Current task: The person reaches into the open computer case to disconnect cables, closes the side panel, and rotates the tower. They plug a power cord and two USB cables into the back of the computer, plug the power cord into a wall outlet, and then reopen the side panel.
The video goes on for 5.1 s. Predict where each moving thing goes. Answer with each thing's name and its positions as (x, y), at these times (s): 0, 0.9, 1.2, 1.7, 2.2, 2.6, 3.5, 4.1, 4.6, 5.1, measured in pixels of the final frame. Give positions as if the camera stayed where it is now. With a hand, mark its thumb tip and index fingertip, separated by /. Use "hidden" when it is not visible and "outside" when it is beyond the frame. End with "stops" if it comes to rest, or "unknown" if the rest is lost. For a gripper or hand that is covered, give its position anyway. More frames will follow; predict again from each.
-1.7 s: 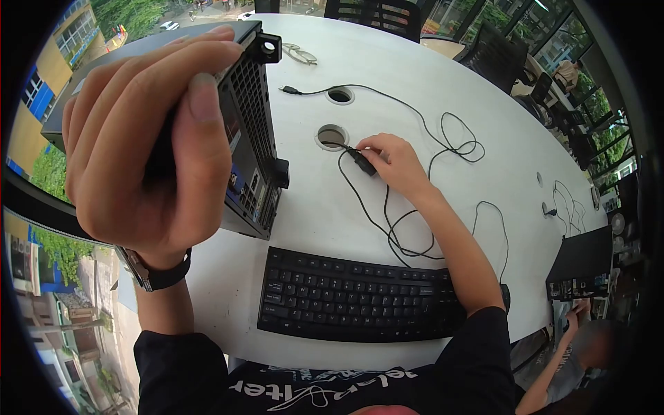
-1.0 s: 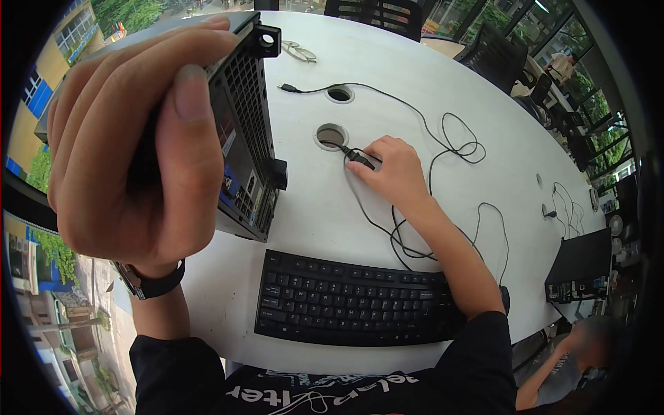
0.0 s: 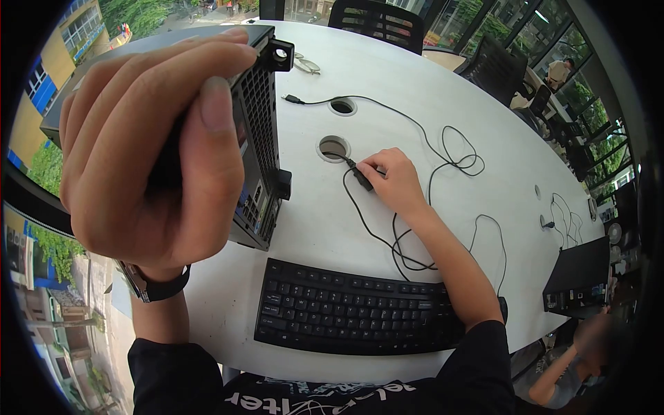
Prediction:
black desktop computer tower: (202, 140) (199, 141) (199, 141) (189, 142) (170, 145) (170, 146) (172, 141) (170, 144) (169, 144) (177, 146)
left hand: (192, 90)/(224, 49) (195, 92)/(219, 51) (193, 92)/(221, 50) (191, 92)/(220, 54) (208, 93)/(230, 60) (205, 94)/(232, 60) (204, 94)/(237, 59) (205, 96)/(235, 59) (209, 92)/(229, 61) (188, 99)/(224, 61)
right hand: (364, 167)/(364, 164) (369, 170)/(362, 163) (368, 170)/(364, 162) (368, 173)/(359, 166) (371, 171)/(366, 162) (362, 182)/(372, 165) (360, 177)/(362, 165) (368, 181)/(365, 165) (348, 178)/(350, 163) (342, 175)/(351, 170)

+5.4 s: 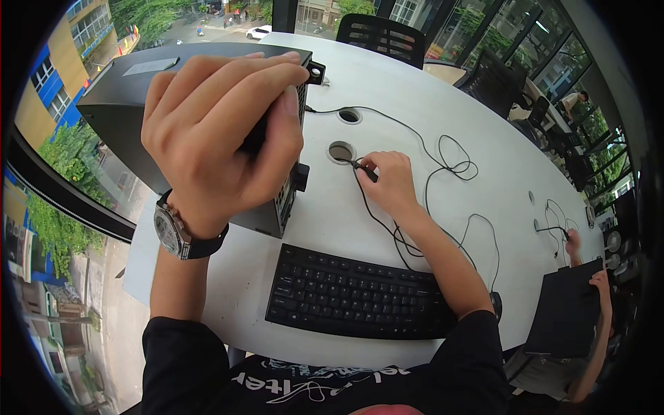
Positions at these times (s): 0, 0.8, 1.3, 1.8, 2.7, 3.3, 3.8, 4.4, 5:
black power cord: (368, 172) (413, 187) (418, 188) (401, 181) (395, 183) stops
right hand: (362, 172)/(366, 167) (419, 199)/(416, 188) (419, 199)/(421, 190) (405, 191)/(406, 180) (433, 258)/(439, 236) (371, 366)/(384, 355) (384, 372)/(403, 348) (403, 368)/(405, 356) (258, 330)/(261, 301)

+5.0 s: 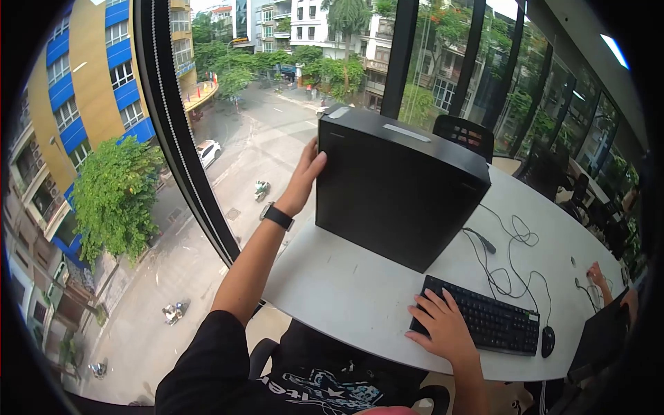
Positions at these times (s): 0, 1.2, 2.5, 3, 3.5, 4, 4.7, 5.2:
black desktop computer tower: (394, 192) (394, 188) (364, 199) (362, 204) (369, 205) (385, 196) (400, 189) (400, 180)
left hand: (322, 154)/(319, 138) (326, 171)/(326, 148) (298, 217)/(303, 192) (301, 220)/(328, 217) (346, 185)/(365, 194) (368, 146)/(388, 151) (353, 143)/(368, 145) (341, 142)/(353, 141)
right hand: (406, 335)/(413, 312) (459, 187)/(464, 181) (438, 150)/(419, 148) (418, 164)/(400, 161) (434, 167)/(443, 143) (306, 248)/(353, 200) (362, 239)/(387, 185) (417, 209)/(446, 139)

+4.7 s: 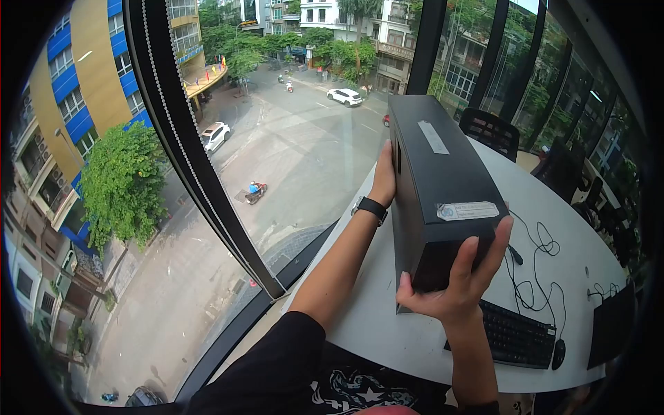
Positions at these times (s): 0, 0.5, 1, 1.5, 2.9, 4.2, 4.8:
black desktop computer tower: (441, 197) (449, 189) (454, 188) (464, 193) (450, 189) (459, 194) (448, 188)
left hand: (393, 143)/(407, 144) (376, 139)/(388, 137) (385, 139)/(386, 151) (394, 151)/(387, 163) (391, 179)/(374, 176) (432, 172)/(391, 111) (424, 162)/(386, 104)
right hand: (415, 271)/(472, 232) (476, 239)/(531, 176) (507, 215)/(551, 157) (514, 223)/(551, 173) (466, 264)/(480, 228) (471, 261)/(481, 227) (467, 251)/(476, 219)

